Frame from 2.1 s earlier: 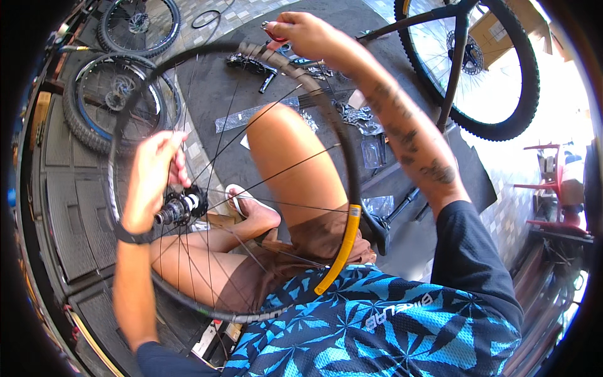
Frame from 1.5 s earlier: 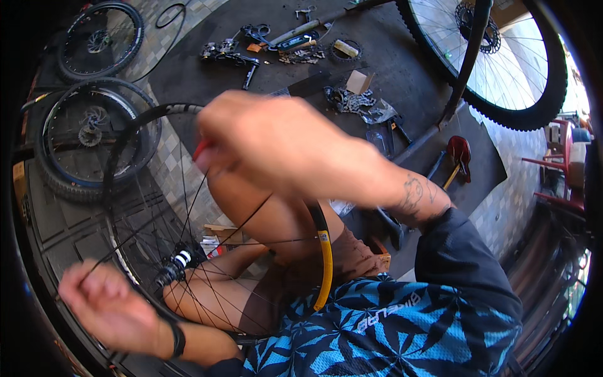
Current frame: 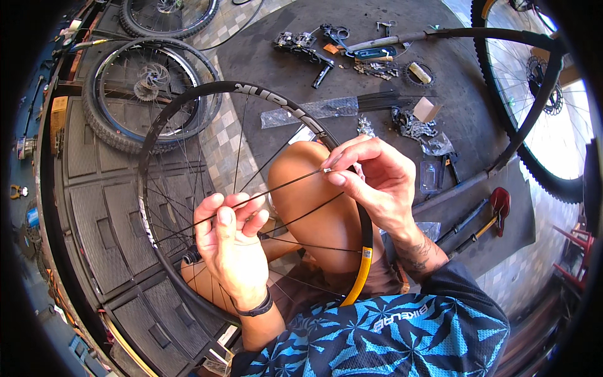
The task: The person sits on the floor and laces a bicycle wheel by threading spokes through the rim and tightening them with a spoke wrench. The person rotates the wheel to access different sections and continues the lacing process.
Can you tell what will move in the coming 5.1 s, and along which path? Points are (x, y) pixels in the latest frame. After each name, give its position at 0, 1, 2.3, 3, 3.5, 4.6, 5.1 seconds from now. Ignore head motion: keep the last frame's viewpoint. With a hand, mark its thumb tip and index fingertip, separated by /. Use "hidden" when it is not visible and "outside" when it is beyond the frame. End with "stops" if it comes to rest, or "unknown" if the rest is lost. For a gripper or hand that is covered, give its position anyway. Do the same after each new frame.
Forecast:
black spoked wheel without tire: (254, 205) (254, 205) (254, 205) (254, 205) (254, 205) (254, 205) (284, 155)
loose black spoke: (243, 204) (249, 212) (166, 243) (219, 231) (256, 236) hidden hidden
small silver spoke nipple: (327, 170) (336, 184) (219, 213) (307, 189) (314, 218) hidden hidden
left hand: (216, 215)/(212, 194) (227, 220)/(219, 195) (183, 237)/(181, 224) (213, 233)/(209, 217) (215, 244)/(214, 224) (307, 354)/(314, 328) unknown
right hand: (331, 175)/(334, 165) (335, 182)/(347, 181) (375, 115)/(378, 113) (318, 196)/(323, 190) (330, 228)/(328, 218) (353, 311)/(353, 303) (506, 85)/(492, 65)

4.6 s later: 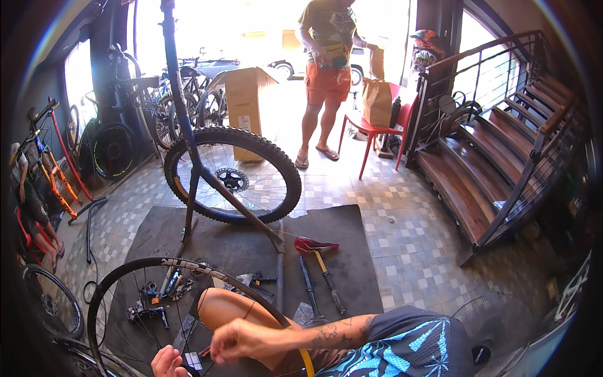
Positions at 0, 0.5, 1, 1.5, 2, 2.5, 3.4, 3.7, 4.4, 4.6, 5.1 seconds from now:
black spoked wheel without tire: (198, 335) (190, 349) (186, 356) (198, 376) (181, 369) stops
loose black spoke: hidden (159, 205) (187, 231) (215, 253) (205, 265) (203, 262) (197, 261) (196, 259) (195, 261) (194, 262) (191, 268)
right hand: (219, 359)/(217, 358) (162, 245)/(159, 244) (181, 261)/(176, 257) (204, 278)/(203, 275) (194, 292)/(193, 289) (196, 296)/(196, 285) (194, 289)/(194, 288) (195, 289)/(194, 288) (194, 291)/(194, 289) (193, 292)/(192, 289) (189, 299)/(188, 295)

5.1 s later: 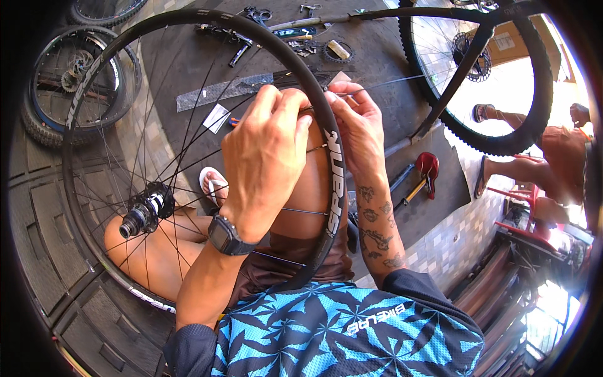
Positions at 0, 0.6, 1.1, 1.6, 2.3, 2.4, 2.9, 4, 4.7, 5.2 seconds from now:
loose black spoke: (396, 81) (394, 78) (392, 76) (392, 76) (392, 76) (387, 82) (382, 88) (373, 75) (372, 71) (370, 71)
red spoke wrench: hidden (340, 127) (323, 128) (311, 127) (273, 125) (275, 101) (302, 101) (287, 100) (288, 99) (279, 104)
left hand: (304, 119)/(301, 107) (287, 109)/(288, 98) (243, 114)/(238, 86) (211, 135)/(206, 104) (280, 127)/(278, 113) (272, 102)/(265, 93) (294, 107)/(287, 102) (280, 115)/(275, 101) (278, 106)/(284, 90) (274, 114)/(275, 91)
right hand: (329, 95)/(332, 87) (350, 133)/(347, 138) (307, 138)/(313, 133) (300, 140)/(310, 137) (366, 112)/(361, 104) (383, 86)/(364, 77) (368, 83)/(355, 77) (356, 72)/(344, 68) stops

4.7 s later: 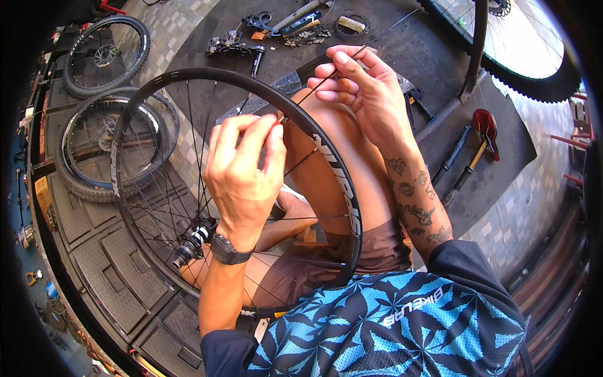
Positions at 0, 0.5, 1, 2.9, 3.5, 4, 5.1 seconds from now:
red spoke wrench: (277, 123) (272, 130) stops
left hand: (275, 129)/(272, 113) (277, 136)/(268, 114) (273, 128)/(266, 122) (260, 144)/(261, 126) (264, 142)/(266, 123) (283, 146)/(274, 116) (273, 127)/(268, 121)
right hand: (344, 54)/(331, 54) (346, 56)/(331, 54) (346, 55)/(340, 57) (429, 8)/(417, 1) (431, 7)/outside (428, 10)/(422, 3) (427, 12)/(425, 5)

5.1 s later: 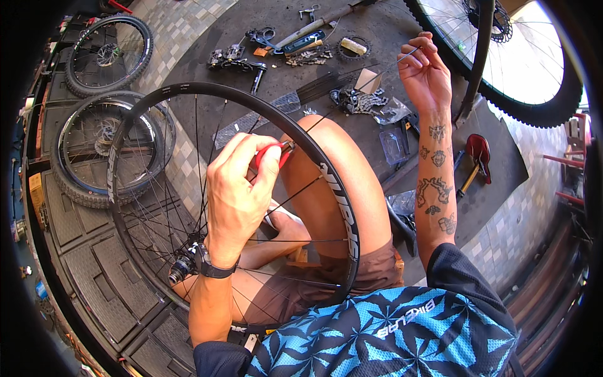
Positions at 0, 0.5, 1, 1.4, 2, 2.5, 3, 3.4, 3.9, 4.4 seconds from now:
red spoke wrench: (273, 156) (286, 161) (275, 154) (260, 178) (257, 182) (257, 170) (257, 155) (275, 160) stops
left hand: (277, 154)/(272, 148) (281, 160)/(277, 145) (278, 168)/(273, 143) (256, 177)/(260, 161) (257, 180)/(258, 159) (267, 161)/(272, 147) (249, 146)/(251, 127) (270, 147)/(266, 133) (291, 159)/(284, 140) (283, 165)/(277, 141)
right hand: (433, 43)/(432, 35) (437, 52)/(425, 46) (443, 48)/(431, 41) (443, 45)/(433, 41) (431, 38)/(423, 40) (399, 61)/(389, 50) (404, 59)/(394, 55) (397, 62)/(390, 61) (401, 60)/(396, 62) (402, 60)/(398, 63)

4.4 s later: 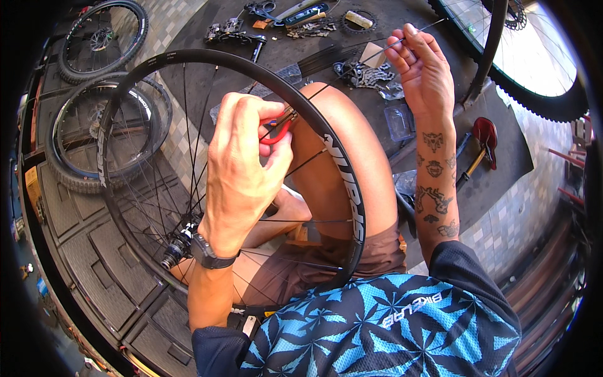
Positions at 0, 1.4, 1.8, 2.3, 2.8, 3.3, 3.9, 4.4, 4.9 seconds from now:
loose black spoke: (379, 53) (371, 64) hidden hidden hidden hidden hidden hidden hidden
left hand: (283, 138)/(276, 110) (282, 118)/(279, 109) (274, 121)/(274, 117) (281, 121)/(279, 112) (285, 134)/(276, 119) (288, 141)/(277, 114) (278, 137)/(276, 107) (275, 121)/(270, 108) (288, 139)/(276, 114)
right hand: (415, 32)/(409, 34) (373, 61)/(377, 53) (338, 97)/(340, 91) (320, 142)/(314, 104) (317, 141)/(315, 106) stops

